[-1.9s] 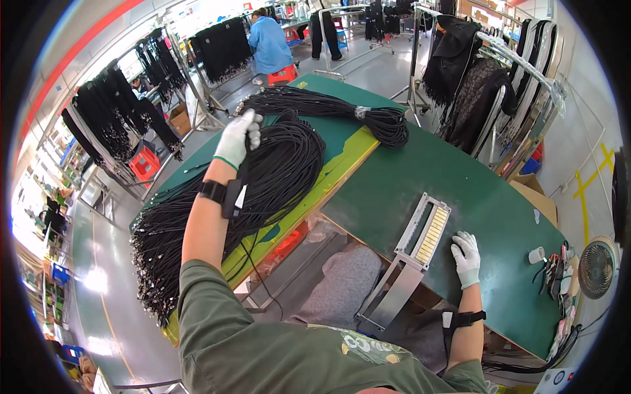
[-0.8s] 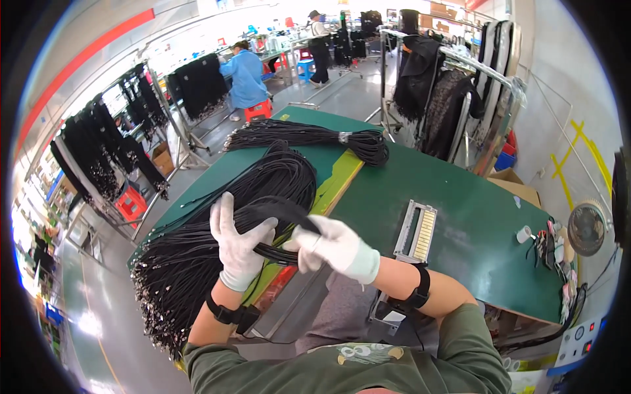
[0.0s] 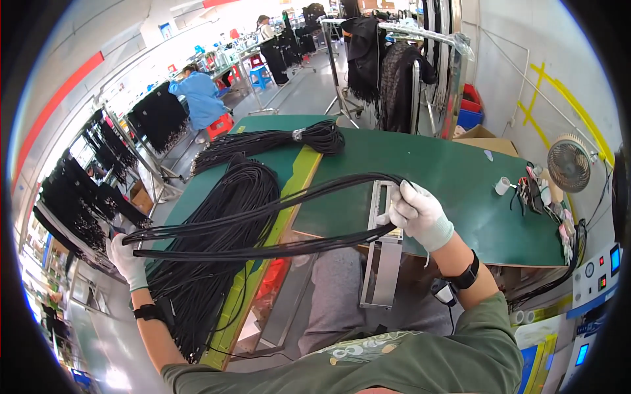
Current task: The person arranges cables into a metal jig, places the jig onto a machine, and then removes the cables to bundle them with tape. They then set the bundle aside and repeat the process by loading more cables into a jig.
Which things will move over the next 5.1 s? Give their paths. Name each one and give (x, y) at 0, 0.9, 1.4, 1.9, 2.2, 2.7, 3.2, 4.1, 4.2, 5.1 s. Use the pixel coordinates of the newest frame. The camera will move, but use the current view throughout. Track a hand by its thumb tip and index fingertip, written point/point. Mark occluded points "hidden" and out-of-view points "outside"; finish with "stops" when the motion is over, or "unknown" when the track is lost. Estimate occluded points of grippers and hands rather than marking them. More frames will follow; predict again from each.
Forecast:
small bunch of black cables: (286, 225) (476, 233) (488, 232) (486, 233) (487, 233) (484, 229) (486, 230) (476, 223) (474, 222) (484, 225)
left hand: (132, 241)/(129, 234) (414, 225)/(412, 220) (391, 224)/(392, 212) (378, 228)/(377, 214) (375, 228)/(377, 216) (374, 229)/(379, 220) stops
right hand: (408, 179)/(396, 196) (496, 216)/(505, 195) (445, 221)/(445, 212) (447, 222)/(447, 215) (447, 221)/(447, 213) (445, 214)/(446, 207) (443, 218)/(448, 211) (421, 216)/(425, 208) (420, 218)/(424, 213) (431, 216)/(434, 210)

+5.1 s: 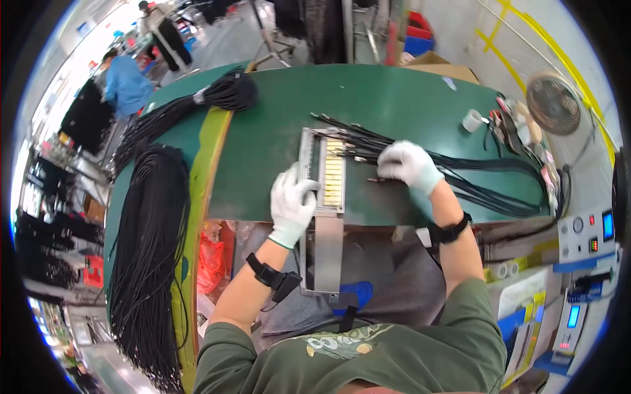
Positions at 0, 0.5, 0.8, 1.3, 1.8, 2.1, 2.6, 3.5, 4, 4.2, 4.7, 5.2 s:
small bunch of black cables: (458, 177) (443, 173) (438, 170) (436, 170) (435, 172) (439, 172) (441, 175) (440, 172) (437, 170) (438, 170) (444, 175) (442, 175)
left hand: (311, 193)/(318, 186) (319, 193)/(323, 186) (329, 190)/(323, 185) (336, 200)/(326, 194) (323, 193)/(317, 191) (309, 187)/(304, 186) (302, 186)/(299, 185) (340, 213)/(340, 198) (327, 197)/(321, 193) (318, 195)/(313, 194) (297, 185)/(297, 183) (303, 187)/(301, 183)
right hand: (387, 168)/(389, 160) (379, 177)/(380, 171) (357, 184)/(359, 178) (334, 205)/(336, 195) (352, 197)/(355, 190) (356, 193)/(357, 187) (360, 198)/(364, 196) (370, 173)/(374, 167) (339, 204)/(341, 196) (346, 200)/(347, 193) (357, 193)/(361, 190) (363, 195)/(367, 192)

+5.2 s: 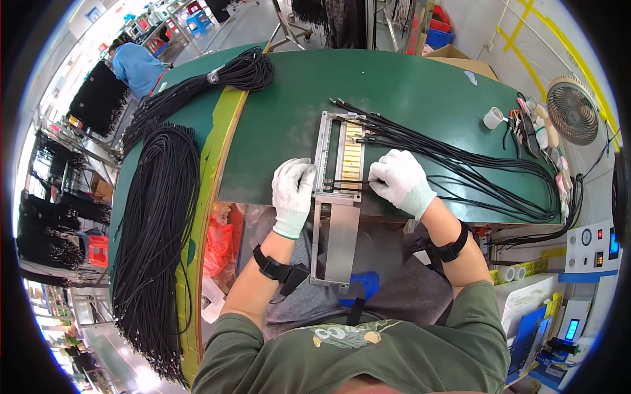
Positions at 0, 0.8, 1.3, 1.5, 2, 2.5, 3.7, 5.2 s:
left hand: (313, 173)/(311, 168) (345, 180)/(339, 170) (340, 179)/(329, 176) (346, 186)/(334, 182) (324, 171)/(316, 178) (317, 167)/(312, 165) (340, 173)/(335, 169) (312, 162)/(310, 157)
right hand: (375, 183)/(379, 180) (378, 159)/(381, 155) (364, 179)/(366, 171) (345, 191)/(348, 182) (363, 178)/(366, 173) (362, 177)/(368, 175) (355, 179)/(356, 170) (369, 170)/(368, 166)

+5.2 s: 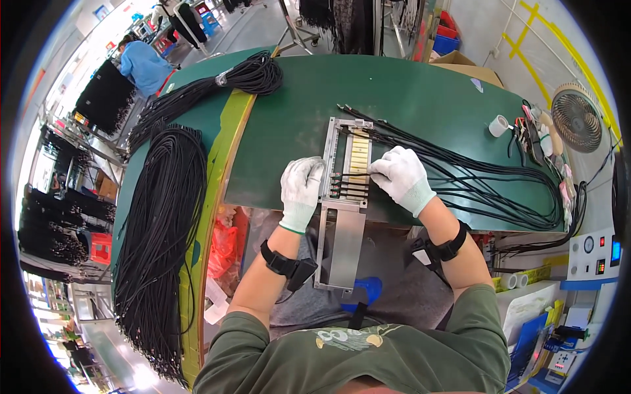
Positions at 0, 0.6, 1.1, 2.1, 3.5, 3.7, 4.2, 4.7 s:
left hand: (318, 166)/(317, 162) (352, 188)/(353, 173) (353, 187)/(355, 173) (333, 166)/(328, 162) (345, 176)/(340, 172) (349, 177)/(342, 172) (351, 176)/(343, 172) (320, 162)/(314, 163)
right hand: (375, 176)/(374, 172) (383, 146)/(388, 141) (387, 148)/(390, 144) (386, 167)/(382, 161) (346, 183)/(351, 175) (348, 184)/(354, 177) (353, 184)/(353, 180) (364, 177)/(365, 170)

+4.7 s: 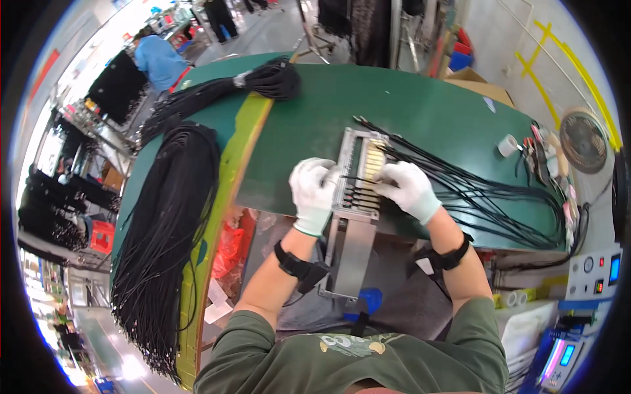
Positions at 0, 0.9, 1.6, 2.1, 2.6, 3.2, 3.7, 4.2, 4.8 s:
left hand: (336, 171)/(330, 172) (358, 182)/(356, 169) (368, 193)/(369, 182) (365, 179)/(358, 172) (364, 180)/(357, 176) (338, 167)/(333, 164) (339, 170)/(337, 165) (368, 189)/(367, 177) (361, 175)/(357, 170)
right hand: (378, 190)/(379, 183) (383, 184)/(387, 184) (408, 161)/(408, 156) (402, 177)/(399, 169) (372, 191)/(371, 180) (388, 177)/(390, 175) (389, 179)/(393, 179) (403, 163)/(407, 160) (373, 181)/(374, 173)

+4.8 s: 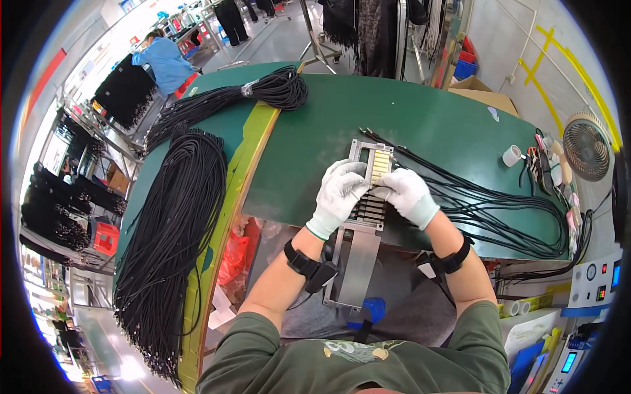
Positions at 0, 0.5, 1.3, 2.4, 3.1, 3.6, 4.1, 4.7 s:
left hand: (366, 187)/(362, 181) (342, 171)/(340, 164) (373, 192)/(374, 181) (362, 181)/(358, 177) (346, 173)/(345, 168) (374, 193)/(376, 184) (380, 198)/(378, 191) (375, 185)/(371, 181)
right hand: (378, 192)/(379, 184) (396, 180)/(397, 176) (394, 188)/(395, 184) (381, 187)/(381, 181) (395, 182)/(397, 181) (399, 169)/(401, 165) (419, 168)/(420, 165) (384, 191)/(385, 181)

